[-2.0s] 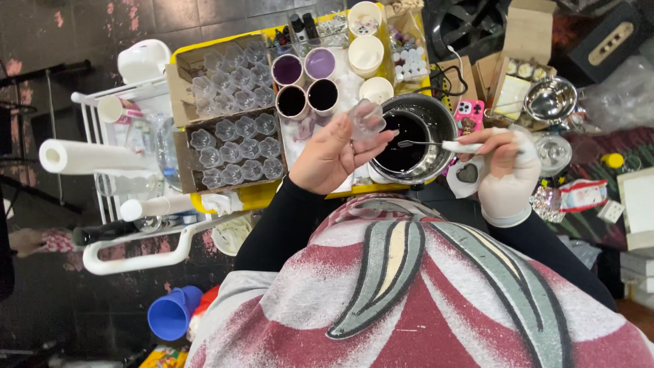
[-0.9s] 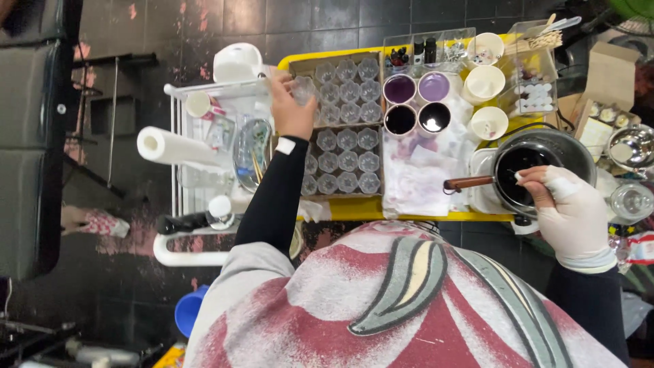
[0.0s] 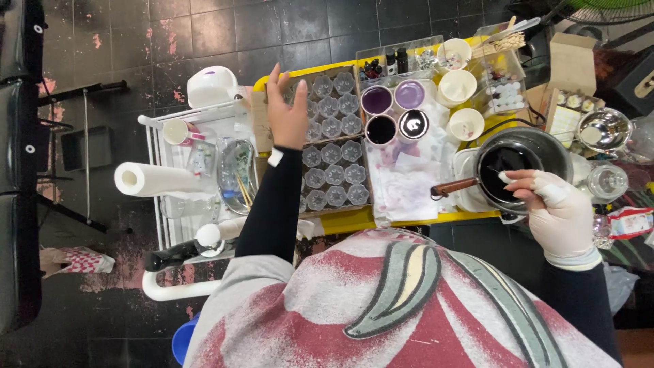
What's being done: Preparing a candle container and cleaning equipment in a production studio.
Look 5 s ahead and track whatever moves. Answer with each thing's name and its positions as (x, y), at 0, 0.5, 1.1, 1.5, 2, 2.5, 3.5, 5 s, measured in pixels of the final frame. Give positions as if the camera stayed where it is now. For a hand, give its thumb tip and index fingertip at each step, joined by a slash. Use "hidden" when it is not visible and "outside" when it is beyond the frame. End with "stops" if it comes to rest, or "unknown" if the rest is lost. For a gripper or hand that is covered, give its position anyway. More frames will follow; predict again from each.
clear plastic candle cup: (294, 104) (310, 131) stops
white-handled metal stirring spoon: (505, 177) (533, 173) (541, 184) (532, 191) (544, 196) (541, 194) (528, 193) (513, 219)
left hand: (302, 86)/(277, 66) (352, 128)/(406, 110) (388, 166)/(426, 147) (387, 173)/(420, 160) (380, 171)/(411, 160) (381, 170)/(412, 157) (386, 170)/(415, 158) (422, 186)/(468, 141)
right hand: (517, 191)/(512, 187) (569, 167)/(582, 156) (591, 174)/(586, 161) (567, 175)/(561, 162) (571, 183)/(566, 169) (583, 182)/(582, 170) (570, 186)/(573, 171) (550, 219)/(571, 222)

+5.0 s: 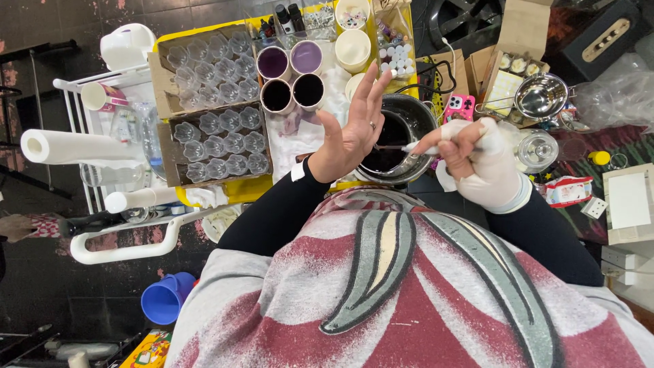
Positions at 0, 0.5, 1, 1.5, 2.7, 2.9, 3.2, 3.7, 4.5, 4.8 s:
white-handled metal stirring spoon: (411, 148) (418, 143) (420, 135) (407, 147) (435, 131) (426, 131) (427, 124) (417, 122) (411, 114) (413, 113)
left hand: (311, 113)/(371, 70) (305, 117)/(365, 73) (298, 123)/(364, 71) (353, 129)/(392, 74) (279, 96)/(347, 56) (279, 105)/(342, 61) (277, 122)/(327, 74) (259, 149)/(307, 108) (180, 157)/(210, 139) (182, 149)/(213, 136)
right hand: (444, 144)/(463, 145) (455, 132)/(473, 135) (452, 125)/(469, 129) (438, 132)/(458, 134) (460, 115)/(460, 104) (444, 118)/(447, 111) (445, 113)/(452, 104) (445, 106)/(446, 93) (429, 94)/(443, 86) (426, 108)/(452, 90)

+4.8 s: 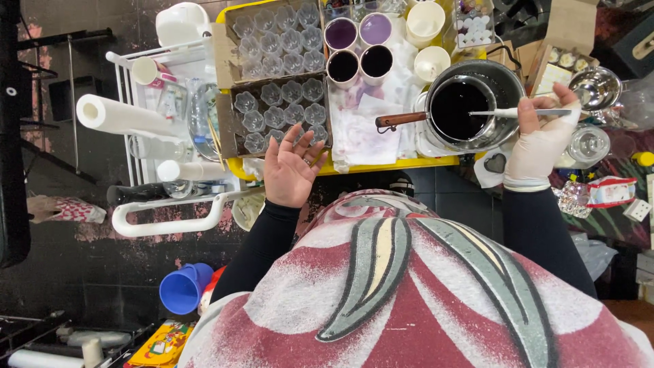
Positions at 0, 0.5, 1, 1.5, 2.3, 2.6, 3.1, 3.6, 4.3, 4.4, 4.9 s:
white-handled metal stirring spoon: (503, 112) (492, 112) (502, 112) (506, 112) (502, 118) (466, 136) stops
crumpled white tissue: (254, 168) (254, 168) (254, 168) (254, 168) (254, 168) (254, 168) (268, 171) (330, 156) (323, 173) (326, 166) (312, 190)
left hand: (271, 139)/(298, 127) (278, 139)/(305, 128) (294, 138)/(321, 128) (301, 140)/(328, 128) (294, 146)/(310, 136) (288, 162)/(291, 155) (262, 176)/(248, 172) (318, 184)/(300, 172) (207, 184)/(254, 127) (208, 182)/(255, 126) (221, 179)/(266, 127)
right hand: (520, 108)/(553, 91) (504, 105)/(540, 89) (525, 98)/(533, 103) (491, 112)/(528, 107) (493, 115)/(527, 94) (518, 119)/(556, 95) (552, 94)/(571, 81) (330, 164)/(308, 129) (337, 196)/(309, 192) (342, 193)/(315, 190) (330, 209)/(296, 208)

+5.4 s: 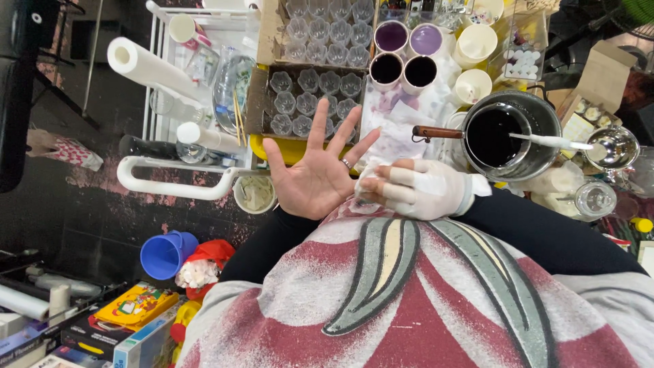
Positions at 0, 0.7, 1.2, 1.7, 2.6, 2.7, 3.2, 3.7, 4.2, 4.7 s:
white-handled metal stirring spoon: (540, 140) (540, 140) (540, 140) (540, 140) (593, 137) (592, 138) (615, 140) (635, 174) (628, 167) (637, 167)
small melting pot with wooden handle: (495, 137) (495, 137) (495, 137) (495, 137) (495, 137) (495, 137) (512, 148) (508, 149) stops
crumpled white tissue: (367, 184) (357, 147) (355, 157) (325, 157) (344, 163) stops
left hand: (260, 136)/(324, 98) (382, 225)/(417, 177) (346, 160)/(347, 143) (315, 159)/(320, 153) (383, 136)/(383, 126) (412, 137)/(413, 124) (478, 151)/(479, 131) (477, 150)/(479, 142) (477, 149)/(478, 142) (475, 148)/(473, 140)
right hand: (386, 193)/(367, 189) (380, 182)/(374, 145) (368, 143)/(360, 134) (417, 168)/(403, 164) (586, 146)/(597, 129) (578, 147)/(584, 138) (576, 141)/(573, 131) (582, 172)/(577, 168) (574, 166)/(576, 163) (585, 160)/(584, 160)

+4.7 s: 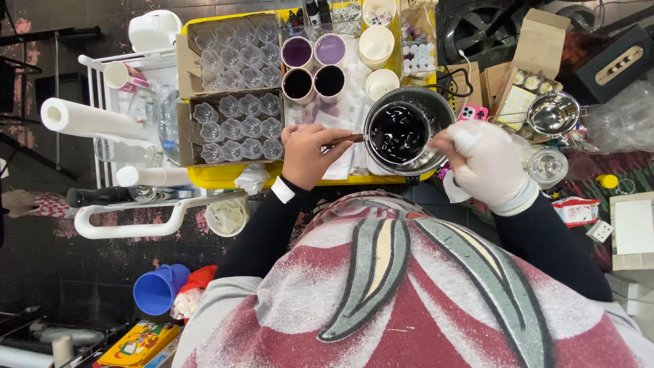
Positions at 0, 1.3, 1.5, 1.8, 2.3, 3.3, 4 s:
white-handled metal stirring spoon: (431, 146) (403, 134) (429, 139) (403, 137) (429, 136) (448, 132) (461, 123)
left hand: (350, 143)/(348, 136) (347, 143)/(346, 135) (347, 142)/(347, 135) (347, 141)/(348, 135) (347, 141)/(348, 134) (362, 140)/(346, 146) (363, 139)/(352, 143)
right hand: (436, 139)/(437, 140) (412, 149)/(401, 142) (437, 140)/(434, 138) (412, 153)/(404, 149) (444, 132)/(438, 134) (461, 135)/(459, 132) (499, 122)/(488, 126)

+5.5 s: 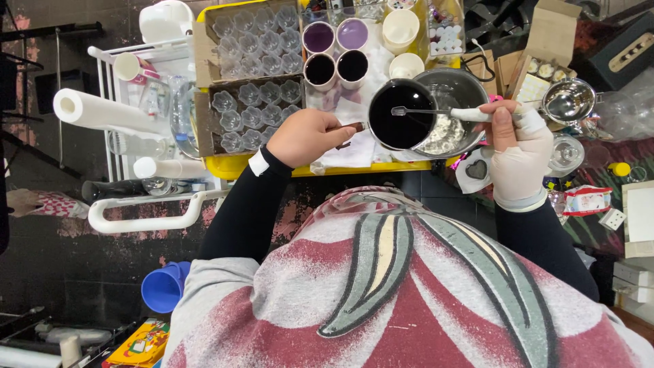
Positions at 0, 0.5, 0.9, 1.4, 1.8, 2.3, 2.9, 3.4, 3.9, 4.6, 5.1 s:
white-handled metal stirring spoon: (456, 113) (410, 122) (374, 132) (362, 142) (349, 127) (352, 136) (378, 140) (376, 149) (364, 156) (364, 140) (370, 141)
small melting pot with wooden handle: (402, 116) (364, 124) (357, 122) (351, 120) (349, 121) (351, 121) (356, 122) (351, 124) (347, 123) (345, 126) (343, 128)
left hand: (353, 132)/(339, 141) (320, 146)/(309, 155) (325, 149)/(316, 159) (325, 150)/(320, 162) (321, 151)/(319, 163) (320, 148)/(323, 156) (317, 139)/(319, 144) (315, 136)/(314, 144) (304, 131)/(305, 141) (305, 136)/(304, 146) (307, 140)/(301, 151)
right hand: (501, 108)/(485, 109) (439, 127)/(430, 119) (383, 147)/(380, 135) (366, 151)/(363, 143) (351, 143)/(346, 133) (355, 145)/(354, 139) (389, 153)/(387, 143) (387, 165)/(379, 153) (378, 172)/(369, 157) (372, 155)/(368, 145) (383, 152)/(381, 148)

